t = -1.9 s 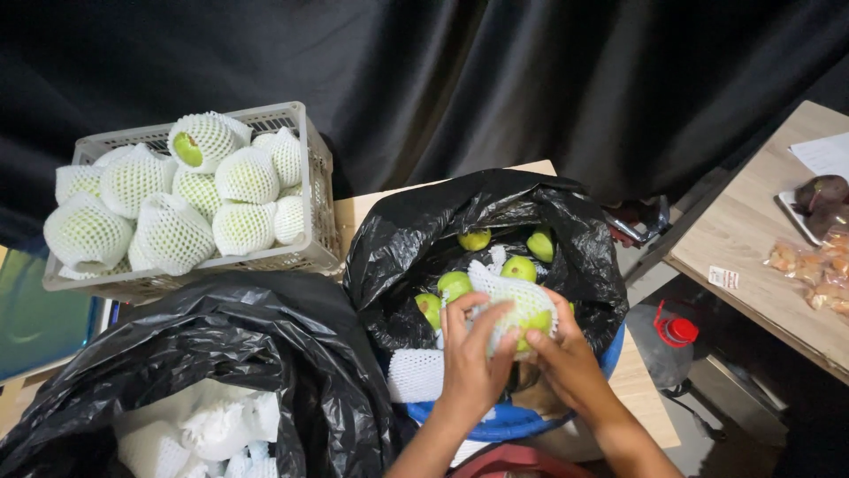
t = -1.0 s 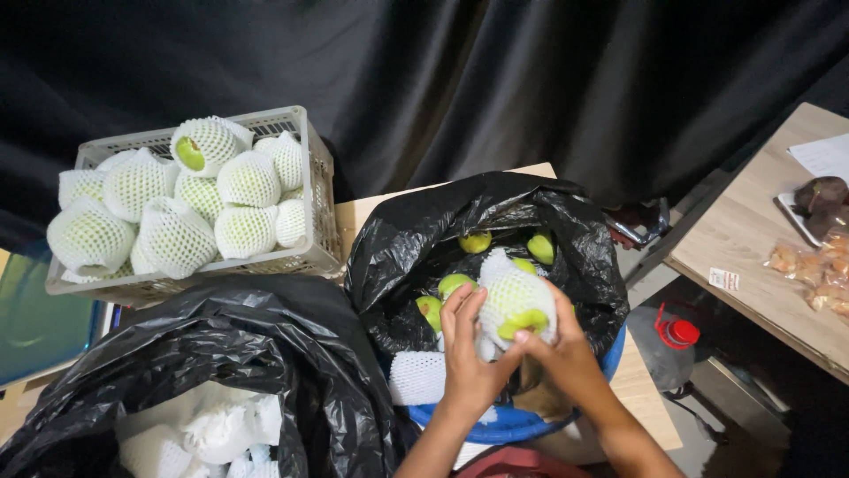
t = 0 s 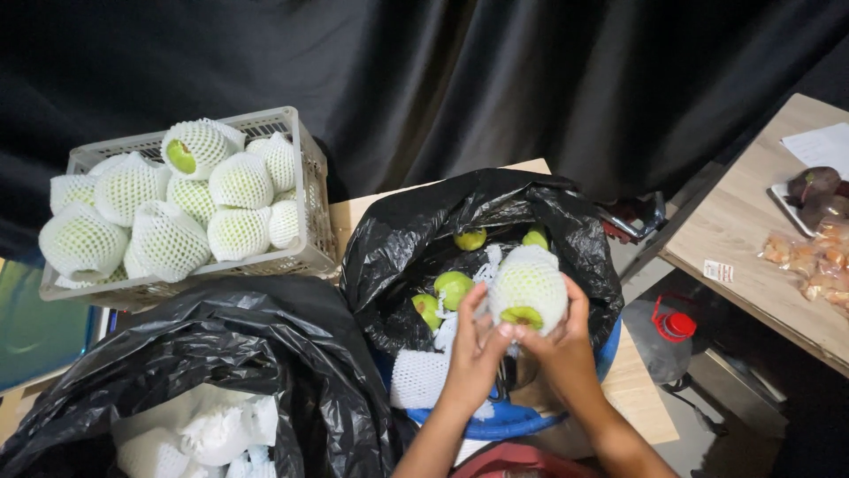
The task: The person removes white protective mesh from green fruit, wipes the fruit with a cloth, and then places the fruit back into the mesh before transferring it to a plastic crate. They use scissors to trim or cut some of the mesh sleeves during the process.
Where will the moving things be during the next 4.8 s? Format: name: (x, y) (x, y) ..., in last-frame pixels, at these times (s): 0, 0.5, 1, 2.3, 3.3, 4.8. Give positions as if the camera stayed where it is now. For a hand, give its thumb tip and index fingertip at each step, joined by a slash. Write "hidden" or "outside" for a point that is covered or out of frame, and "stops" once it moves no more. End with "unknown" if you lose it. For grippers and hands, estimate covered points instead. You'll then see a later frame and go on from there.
green guava in white foam mesh: (528, 293) (472, 295) (470, 301) (443, 288) (452, 291) (460, 300)
black-handled scissors: (501, 380) (501, 380) (492, 379) (529, 376) (529, 370) (522, 359)
left hand: (512, 328)/(479, 284) (436, 295)/(461, 286) (443, 317)/(446, 278) (442, 299)/(422, 258) (460, 312)/(437, 259) (462, 324)/(448, 266)
right hand: (515, 331)/(557, 278) (538, 329)/(528, 315) (493, 377)/(504, 354) (563, 449)/(525, 363) (534, 423)/(520, 356) (514, 396)/(505, 352)

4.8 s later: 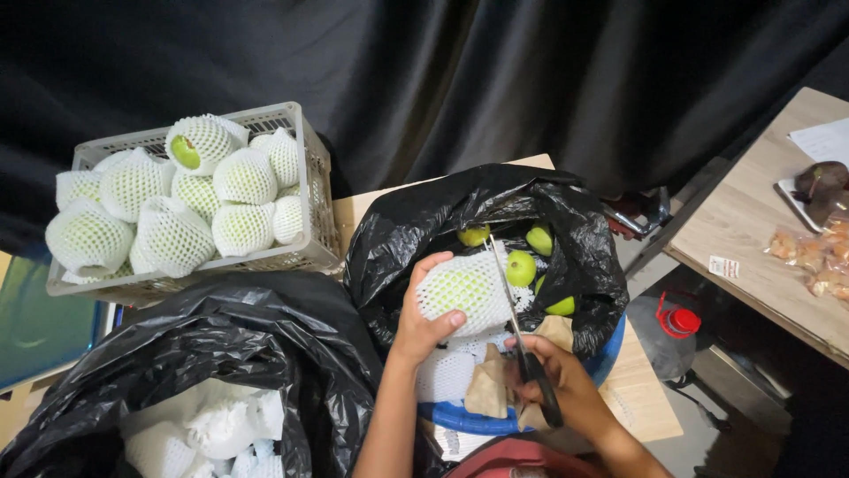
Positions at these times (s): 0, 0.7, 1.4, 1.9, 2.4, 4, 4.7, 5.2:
green guava in white foam mesh: (462, 293) (464, 299) (447, 292) (453, 297) (449, 301) (86, 109) (155, 137) (139, 131)
black-handled scissors: (524, 352) (530, 361) (526, 381) (520, 373) (520, 358) hidden hidden (526, 339)
left hand: (464, 317)/(450, 259) (464, 322)/(453, 264) (441, 311)/(428, 257) (454, 322)/(439, 262) (445, 324)/(435, 266) (106, 95)/(42, 108) (121, 106)/(97, 116) (365, 175)/(361, 158)
right hand: (515, 389)/(507, 345) (515, 391)/(506, 349) (505, 405)/(505, 360) (495, 395)/(499, 359) (502, 389)/(502, 355) unknown

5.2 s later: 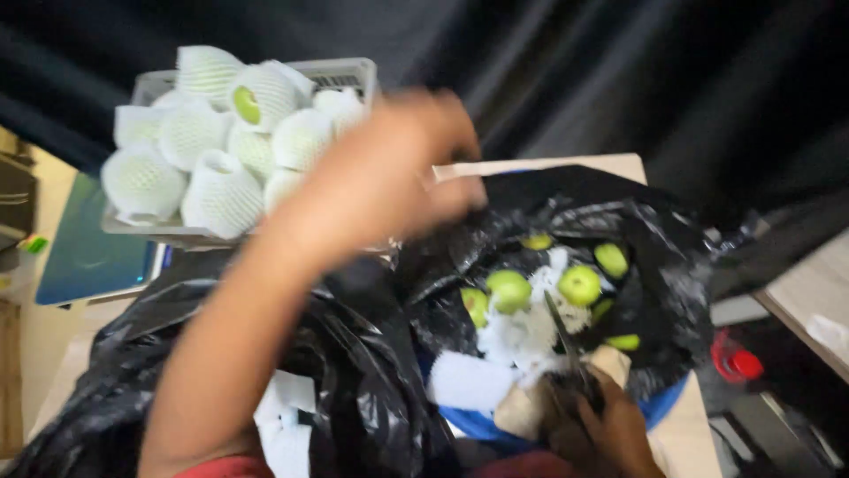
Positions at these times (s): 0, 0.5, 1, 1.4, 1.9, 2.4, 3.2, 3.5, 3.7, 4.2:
green guava: (474, 305) (487, 298) (502, 289) (536, 328) (585, 384) (567, 365) (569, 380) (542, 350) (549, 358) (574, 378)
tan wiping cloth: (533, 408) (532, 403) (594, 383) (582, 372) (587, 363) (601, 449) (601, 433) (573, 430) (573, 475) (573, 475)
left hand: (460, 192)/(457, 168) (480, 315)/(481, 286) (502, 328)/(505, 269) (577, 369)/(582, 299) (586, 437)/(593, 350) (595, 404)/(566, 342) (589, 418)/(567, 347) (559, 376)/(521, 320) (571, 402)/(538, 327) (465, 378)/(440, 349)
right hand: (578, 396)/(586, 365) (527, 422)/(548, 390) (604, 387)/(590, 389) (566, 368)/(592, 332) (578, 316)/(562, 323) (580, 343)/(567, 320) (587, 332)/(555, 332) (594, 390)/(564, 353) (591, 376)/(584, 331) (602, 376)/(575, 349)

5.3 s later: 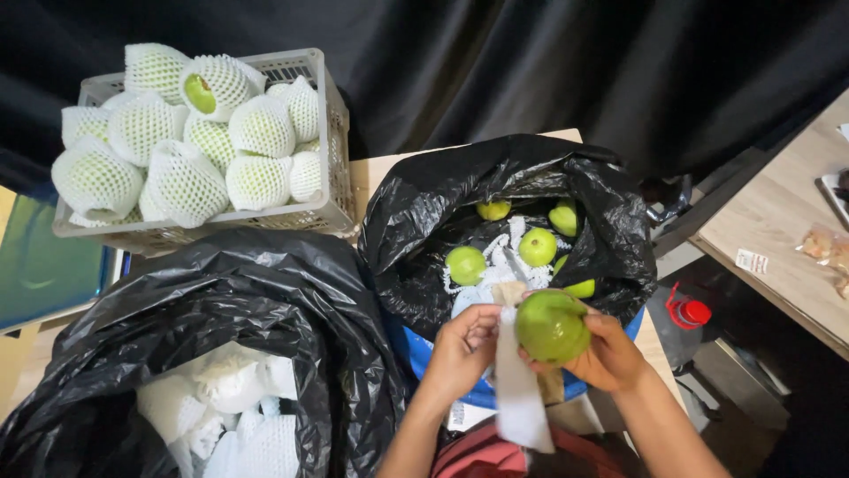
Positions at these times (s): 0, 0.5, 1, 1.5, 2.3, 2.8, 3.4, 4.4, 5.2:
green guava: (552, 327) (566, 327) (557, 321) (549, 317) (549, 305) (514, 303) (537, 306) (526, 294) (484, 297)
white foam mesh sleeve: (519, 381) (519, 366) (560, 389) (534, 278) (526, 287) (516, 291) (537, 297) (528, 289) (495, 297)
left hand: (497, 338)/(506, 318) (472, 313)/(476, 318) (533, 328)/(538, 315) (487, 307)/(485, 285) (526, 327)/(530, 314) (534, 321)/(484, 268) (531, 326)/(521, 280) (566, 376)/(506, 269) (455, 291)/(464, 264)
right hand: (585, 320)/(532, 303) (600, 320)/(552, 294) (545, 358)/(538, 305) (561, 339)/(562, 281) (548, 328)/(548, 283) (561, 317)/(549, 292) (537, 328)/(552, 273) (553, 334)/(561, 272) (547, 337)/(559, 328)

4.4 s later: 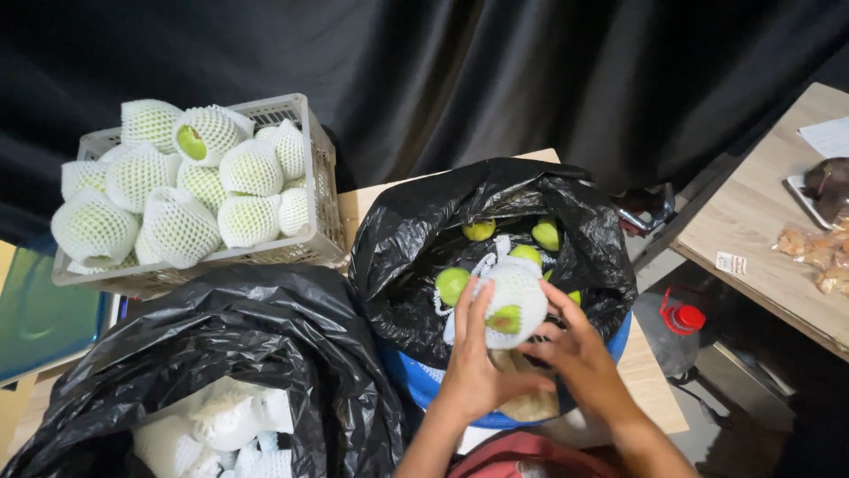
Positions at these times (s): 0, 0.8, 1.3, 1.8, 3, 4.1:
green guava: (505, 307) (468, 313) (434, 289) (423, 278) (448, 289) (444, 288)
white foam mesh sleeve: (505, 301) (478, 312) (440, 282) (431, 269) (458, 286) (458, 284)
black-handled scissors: hidden hidden (577, 329) (535, 366) (523, 363) (514, 380)
tan wiping cloth: (528, 390) (528, 390) (512, 371) (506, 364) stops
left hand: (549, 384)/(484, 284) (439, 309)/(448, 283) (404, 283)/(430, 272) (390, 268)/(419, 258) (464, 304)/(435, 260) (458, 302)/(432, 256)
right hand: (534, 343)/(539, 284) (540, 349)/(551, 339) (571, 377)/(563, 343) (546, 426)/(523, 367) (528, 400)/(523, 397) (518, 416)/(495, 396)

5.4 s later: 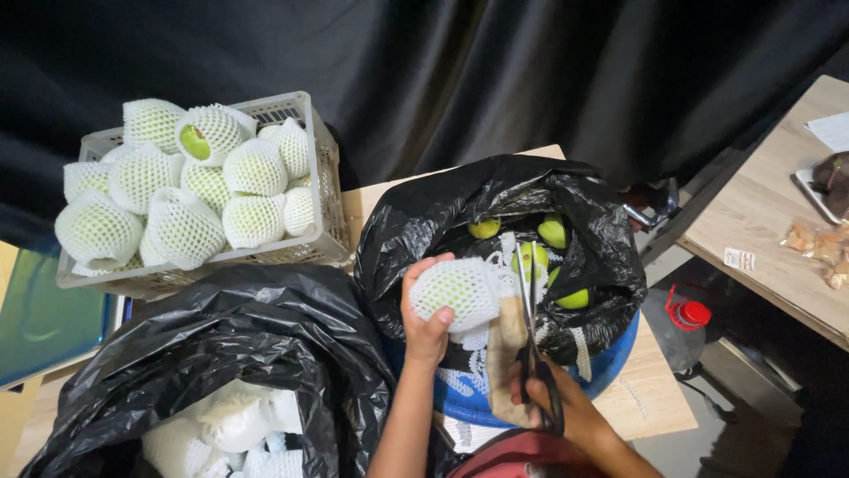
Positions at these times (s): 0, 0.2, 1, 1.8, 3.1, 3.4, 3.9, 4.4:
green guava: (448, 295) (445, 291) (455, 296) (395, 280) (422, 298) (426, 298) (434, 302) (423, 300)
white foam mesh sleeve: (455, 295) (450, 291) (460, 295) (401, 277) (429, 296) (433, 298) (439, 301) (429, 299)
black-handled scissors: (533, 352) (520, 373) (519, 371) (535, 337) (499, 350) (497, 357) (498, 352) (503, 343)
left hand: (452, 311)/(434, 264) (451, 311)/(428, 264) (465, 317)/(440, 267) (383, 292)/(377, 250) (435, 323)/(406, 268) (442, 327)/(411, 273) (448, 331)/(418, 275) (428, 322)/(405, 268)
right hand: (527, 381)/(510, 376) (509, 406)/(508, 385) (500, 383)/(515, 390) (532, 362)/(536, 374) (486, 380)/(497, 381) (487, 386)/(483, 375) (484, 381)/(496, 380) (492, 365)/(506, 380)

